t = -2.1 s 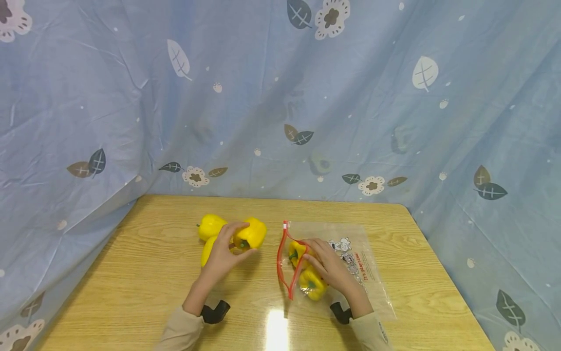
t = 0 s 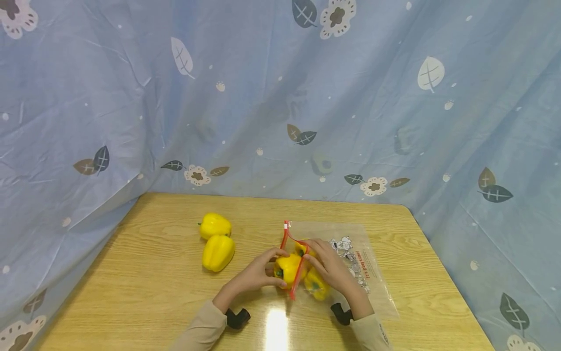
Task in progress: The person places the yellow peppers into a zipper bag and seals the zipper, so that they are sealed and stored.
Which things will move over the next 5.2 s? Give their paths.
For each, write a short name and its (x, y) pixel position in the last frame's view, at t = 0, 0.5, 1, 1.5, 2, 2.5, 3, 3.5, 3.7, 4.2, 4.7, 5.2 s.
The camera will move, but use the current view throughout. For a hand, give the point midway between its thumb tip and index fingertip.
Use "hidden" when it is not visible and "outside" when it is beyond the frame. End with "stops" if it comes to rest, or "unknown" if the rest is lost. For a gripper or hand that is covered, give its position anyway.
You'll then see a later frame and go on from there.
yellow bell pepper: (289, 269) (294, 270) (293, 270) (297, 271) (304, 274) (310, 278) (316, 283) stops
left hand: (290, 271) (291, 271) (285, 269) (290, 271) (296, 273) (298, 271) (304, 279) (305, 279) (302, 277) (289, 272) (269, 263) (246, 258)

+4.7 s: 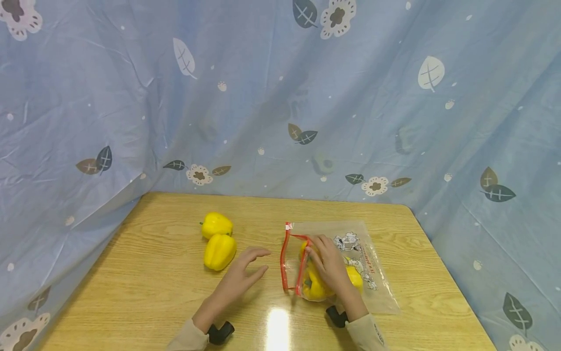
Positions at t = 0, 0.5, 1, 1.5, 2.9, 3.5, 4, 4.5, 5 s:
yellow bell pepper: (220, 252) (220, 252) (220, 251) (221, 251) (227, 252) (241, 253) (258, 257) (273, 260) (282, 262)
left hand: (270, 262) (247, 256) (231, 256) (224, 259) (226, 256) (242, 258) (260, 263) (273, 268) (283, 269)

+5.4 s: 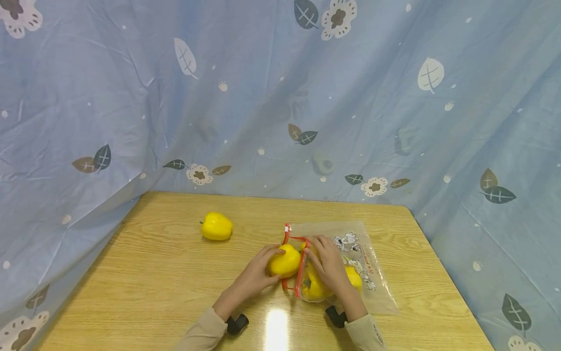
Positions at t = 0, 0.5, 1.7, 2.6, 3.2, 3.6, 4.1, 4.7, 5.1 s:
yellow bell pepper: (284, 261) (285, 258) (295, 257) (304, 256) stops
left hand: (284, 266) (279, 261) (284, 262) (295, 263) (298, 265) (289, 263) (273, 258) (252, 245) (232, 231)

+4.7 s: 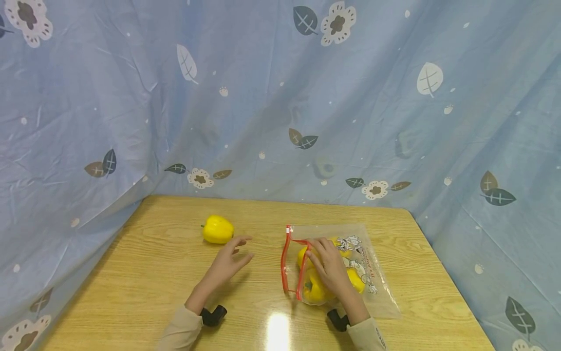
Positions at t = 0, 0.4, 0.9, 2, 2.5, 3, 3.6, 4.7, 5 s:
yellow bell pepper: (218, 230) (218, 230) (218, 230) (218, 231) (218, 231) (218, 231) (222, 230) (249, 241) (255, 244)
left hand: (253, 248) (233, 234) (219, 228) (215, 227) (216, 226) (215, 227) (217, 226) (246, 238) (252, 242)

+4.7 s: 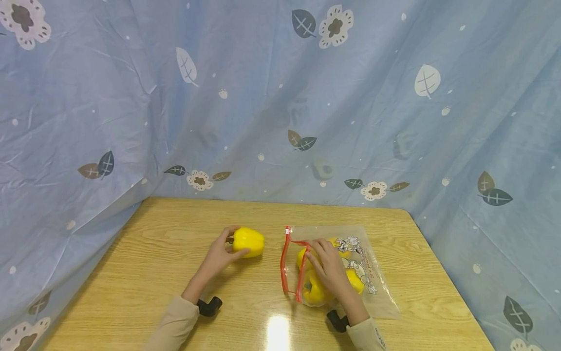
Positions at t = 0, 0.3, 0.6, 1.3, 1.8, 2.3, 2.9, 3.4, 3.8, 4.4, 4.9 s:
yellow bell pepper: (248, 242) (254, 245) (260, 248) (274, 255) (281, 260) (286, 263) (288, 263) (287, 272) (291, 270) (295, 270) (297, 267)
left hand: (245, 239) (252, 243) (257, 245) (271, 253) (280, 258) (287, 261) (288, 260) (286, 267) stops

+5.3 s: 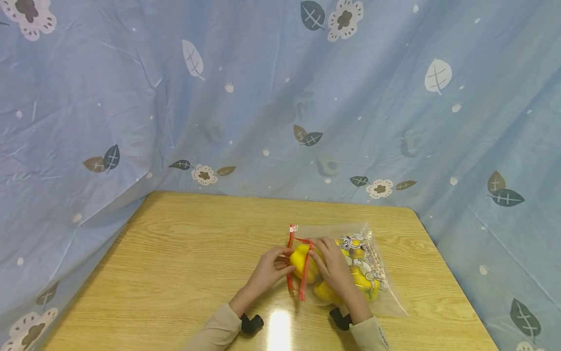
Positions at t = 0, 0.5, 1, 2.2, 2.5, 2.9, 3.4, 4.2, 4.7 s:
left hand: (296, 262) (298, 261) (300, 256) (292, 244) (288, 239) (287, 232) (289, 225) stops
right hand: (309, 248) (309, 248) (307, 246) (306, 234) (305, 228) (302, 221) (293, 222) stops

